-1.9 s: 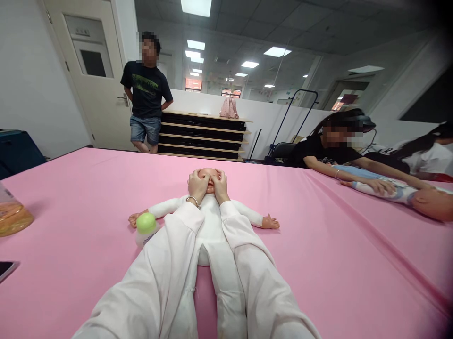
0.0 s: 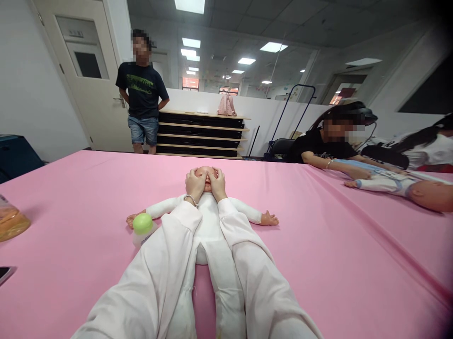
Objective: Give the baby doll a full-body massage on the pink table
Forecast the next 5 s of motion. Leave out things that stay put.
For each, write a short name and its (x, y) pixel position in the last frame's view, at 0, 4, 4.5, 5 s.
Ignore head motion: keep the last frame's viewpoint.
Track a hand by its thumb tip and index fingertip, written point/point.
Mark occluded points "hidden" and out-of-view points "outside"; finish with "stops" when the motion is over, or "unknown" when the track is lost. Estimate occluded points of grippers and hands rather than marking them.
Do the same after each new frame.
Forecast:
left hand: (204, 172)/(198, 169) (206, 185)/(199, 171) (205, 183)/(198, 171) (208, 186)/(195, 170)
right hand: (209, 172)/(211, 168) (213, 182)/(219, 173) stops

